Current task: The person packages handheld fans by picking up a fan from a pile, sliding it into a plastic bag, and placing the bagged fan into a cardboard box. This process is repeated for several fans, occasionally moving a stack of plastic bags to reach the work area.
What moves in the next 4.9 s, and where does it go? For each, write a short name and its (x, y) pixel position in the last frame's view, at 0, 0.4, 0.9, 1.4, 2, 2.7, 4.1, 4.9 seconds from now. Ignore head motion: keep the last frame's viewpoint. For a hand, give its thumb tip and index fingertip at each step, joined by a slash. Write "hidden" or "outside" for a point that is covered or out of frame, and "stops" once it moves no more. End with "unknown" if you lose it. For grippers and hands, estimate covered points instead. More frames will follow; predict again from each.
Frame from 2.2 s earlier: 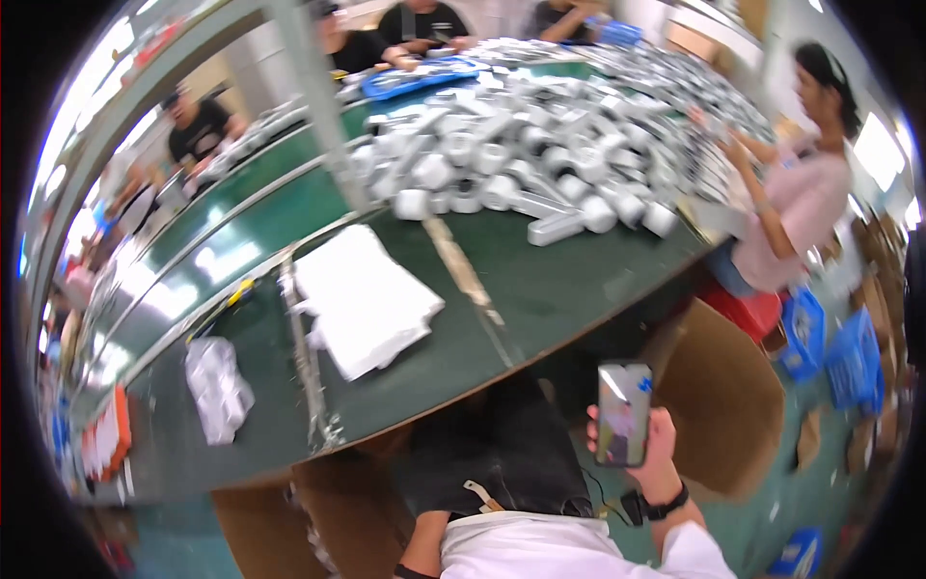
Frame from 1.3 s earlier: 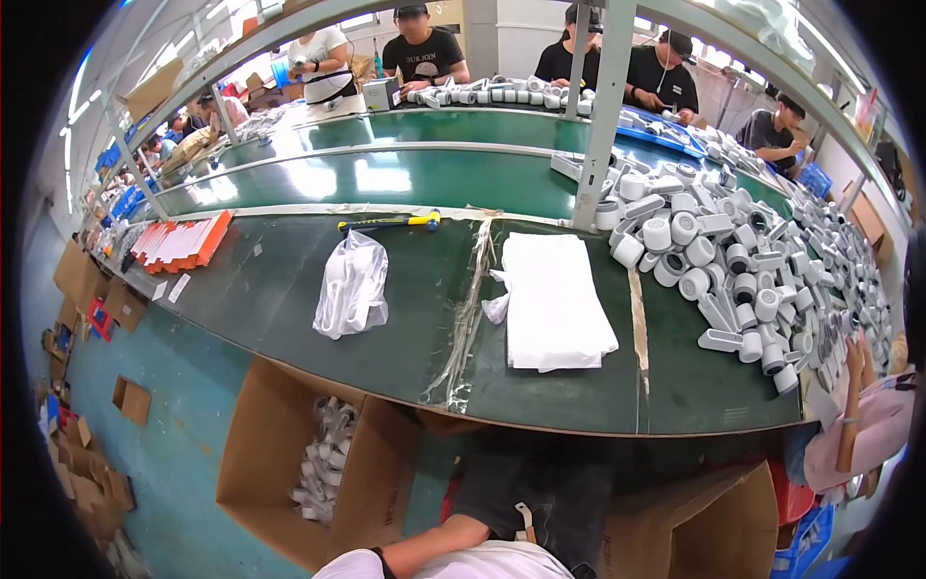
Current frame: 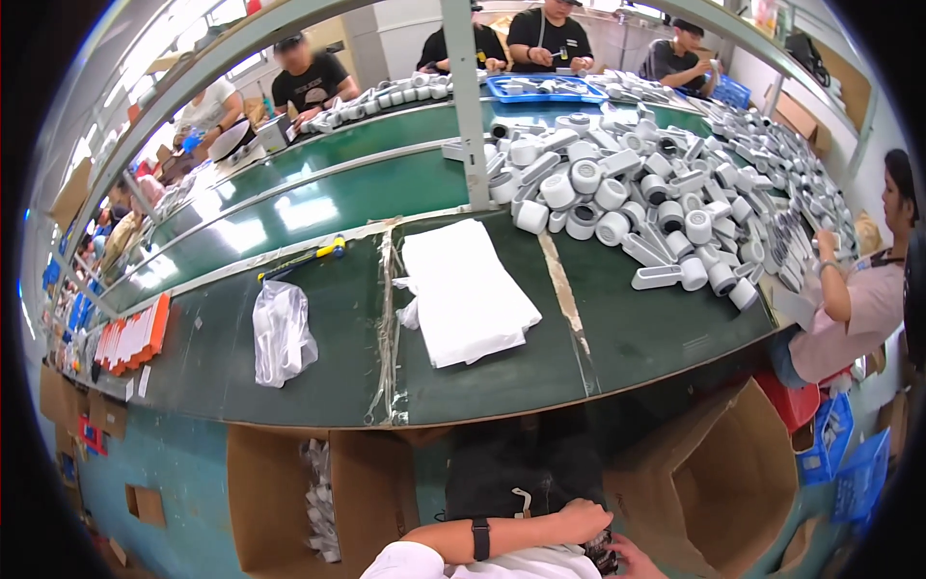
white handheld fan: (670, 275) (670, 275) (670, 275) (679, 293) (634, 351) (502, 374) (556, 394) (522, 374)
clear plastic bag: hidden hidden hidden (467, 285) (469, 287) (470, 288) (471, 300) (489, 326)
left hand: (592, 528)/(597, 520) (595, 529)/(597, 521) (492, 365)/(486, 351) (470, 344)/(465, 333) (470, 320)/(468, 316) (473, 316)/(473, 312) (522, 346)/(521, 341) (483, 364)/(484, 354)
right hand: (600, 577)/(606, 546) (590, 535)/(608, 521) (640, 289)/(661, 266) (671, 312)/(675, 308) (615, 421)/(605, 378) (528, 404)/(533, 338) (577, 420)/(568, 370) (536, 399)/(536, 352)

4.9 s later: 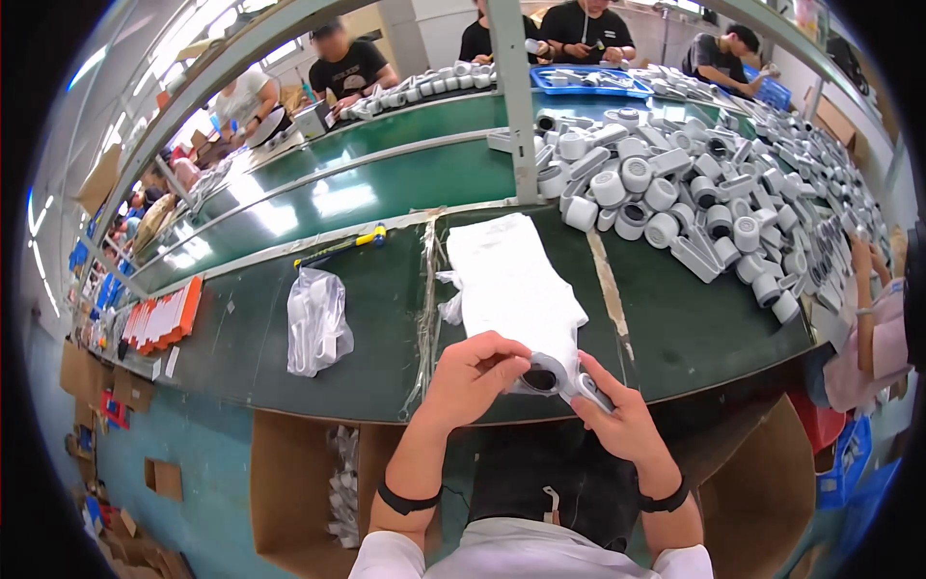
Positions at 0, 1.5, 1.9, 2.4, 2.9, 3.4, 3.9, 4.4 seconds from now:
white handheld fan: (564, 379) (577, 323) (575, 329) (541, 336) (509, 349) (484, 321) (278, 330) (272, 337)
clear plastic bag: (532, 326) (575, 319) (572, 318) (544, 336) (517, 351) (492, 327) (284, 333) (273, 337)
left hand: (525, 366)/(527, 356) (552, 392)/(555, 387) (543, 394)/(548, 389) (545, 381)/(543, 354) (529, 379)/(516, 342) (499, 373)/(493, 340) (306, 382)/(290, 370) (286, 362)/(273, 359)
right hand: (574, 404)/(578, 355) (574, 358)/(583, 323) (577, 347)/(584, 328) (573, 356)/(565, 339) (567, 354)/(562, 341) (562, 378)/(561, 364) (569, 379)/(568, 374) (573, 381)/(574, 378)

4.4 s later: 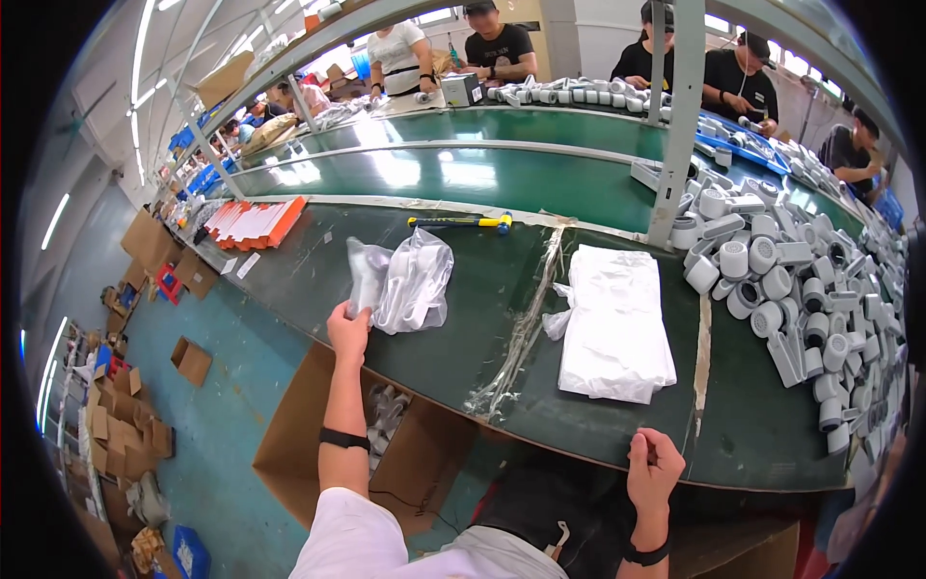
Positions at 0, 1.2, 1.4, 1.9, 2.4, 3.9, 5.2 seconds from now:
white handheld fan: (777, 340) (777, 340) (777, 340) (777, 340) (768, 349) (605, 409) (638, 361)
clear plastic bag: hidden hidden hidden (614, 326) (614, 326) (620, 328) (637, 360)
left hand: (369, 308)/(355, 300) (352, 331)/(339, 304) (354, 329)/(341, 302) (495, 370)/(497, 357) (501, 363)/(502, 354) (605, 345)/(606, 338) (614, 389)/(625, 361)
right hand: (637, 436)/(639, 433) (637, 439)/(640, 436) (643, 440)/(644, 438) (746, 395)/(758, 384) (766, 379)/(779, 369) (606, 445)/(632, 399) (639, 397)/(650, 385)

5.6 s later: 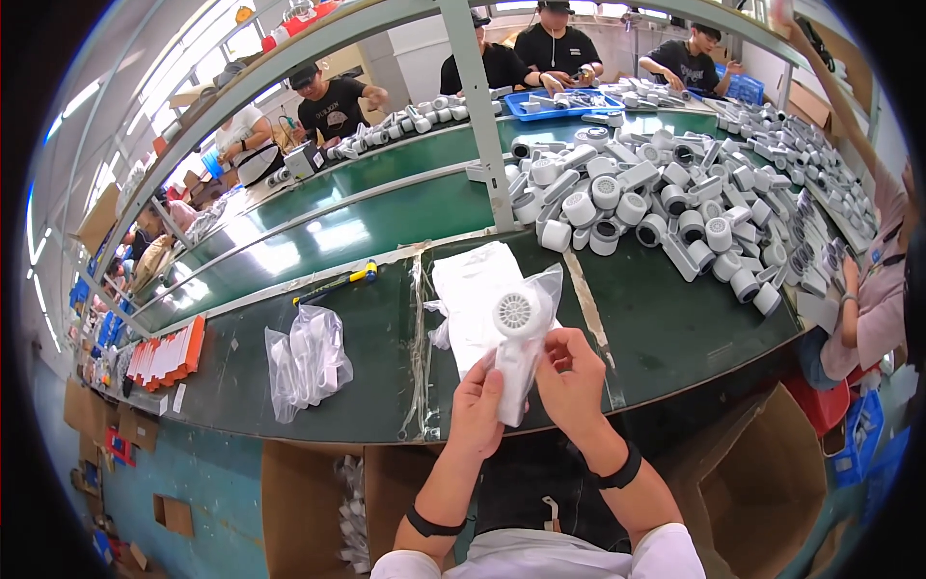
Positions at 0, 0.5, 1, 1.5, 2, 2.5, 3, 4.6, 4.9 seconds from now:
white handheld fan: (517, 345) (472, 335) (481, 343) (496, 340) (452, 347) (447, 354) (345, 386) (272, 369) (272, 369)
clear plastic bag: (521, 340) (485, 350) (492, 349) (502, 347) (458, 350) (453, 356) (354, 384) (271, 370) (271, 370)
left hand: (494, 368)/(505, 348) (453, 360)/(471, 346) (477, 370)/(477, 350) (467, 369)/(474, 343) (432, 343)/(466, 326) (442, 355)/(453, 336) (370, 407)/(368, 370) (416, 404)/(414, 397) (415, 404)/(415, 400)
right hand: (532, 353)/(544, 337) (536, 400)/(530, 382) (497, 410)/(513, 367) (515, 403)/(513, 364) (536, 382)/(531, 370) (500, 388)/(501, 391) (562, 380)/(562, 384) (618, 305)/(621, 287) (636, 246)/(631, 221)

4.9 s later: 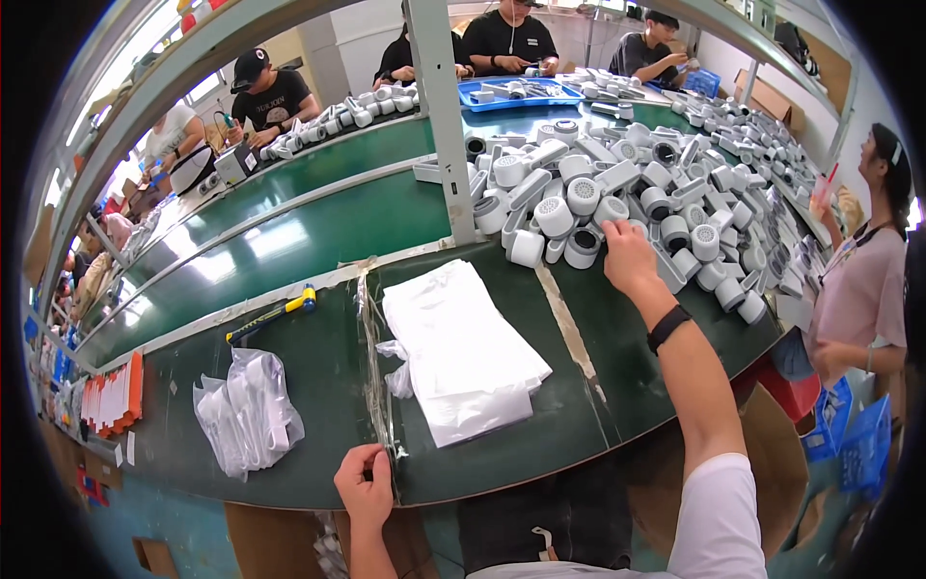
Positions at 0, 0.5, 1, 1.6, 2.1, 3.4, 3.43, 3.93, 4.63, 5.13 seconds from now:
white handheld fan: (632, 232) (644, 244) (630, 307) (497, 517) (592, 435) (500, 430) (501, 429) (495, 454) (511, 391) (497, 397)
clear plastic bag: (460, 347) (460, 347) (460, 347) (460, 347) (462, 341) (469, 344) (470, 344) (475, 354) (509, 394) (499, 399)
left hand: (380, 455)/(379, 450) (374, 456)/(375, 453) (370, 454)/(369, 446) (419, 504)/(473, 472) (472, 415)/(466, 406) (459, 403)/(460, 400) (459, 405)/(460, 401) (467, 398)/(465, 390) (519, 445)/(515, 440) (481, 432)/(473, 403)
right hand: (613, 253)/(606, 225) (649, 262)/(654, 244) (636, 324)/(638, 294) (519, 545)/(493, 519) (590, 469)/(582, 453) (527, 459)/(513, 405) (527, 458)/(514, 404) (530, 472)/(525, 389) (521, 426)/(531, 380) (516, 420)/(521, 392)

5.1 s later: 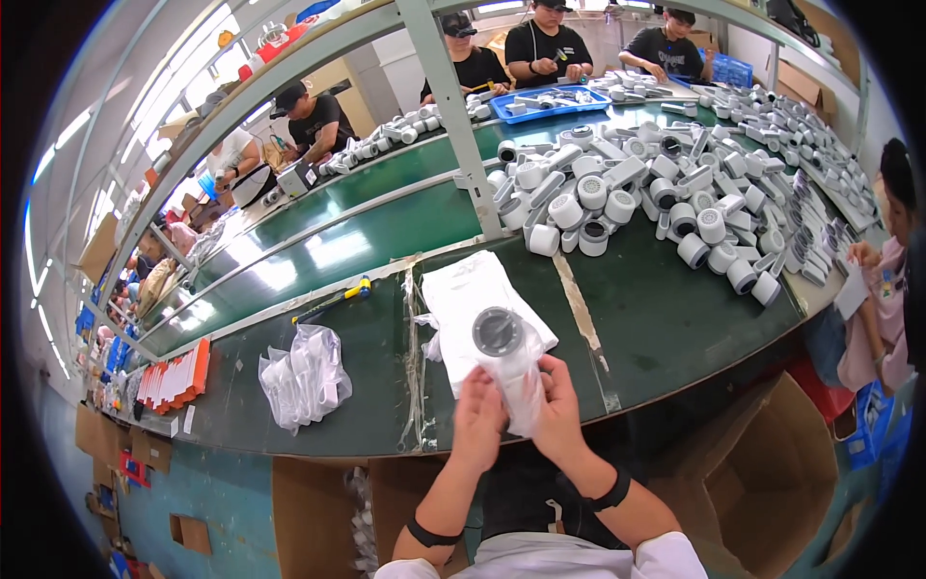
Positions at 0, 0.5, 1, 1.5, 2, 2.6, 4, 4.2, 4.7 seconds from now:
white handheld fan: (508, 360) (461, 359) (458, 359) (411, 364) (246, 427) (264, 413) (257, 405) (264, 398) (261, 399)
clear plastic bag: (509, 362) (476, 364) (469, 361) (422, 365) (249, 427) (264, 413) (256, 404) stops
left hand: (491, 388)/(489, 366) (459, 385)/(471, 372) (465, 388)/(469, 366) (420, 404)/(422, 375) (257, 434)/(246, 440) (262, 444)/(254, 435) (266, 422)/(248, 408) (273, 410)/(254, 399) (332, 385)/(290, 377)
right hand: (521, 379)/(530, 358) (540, 375)/(538, 366) (505, 395)/(515, 377) (519, 422)/(520, 412) (539, 408)/(541, 409) (545, 408)/(548, 410) unknown

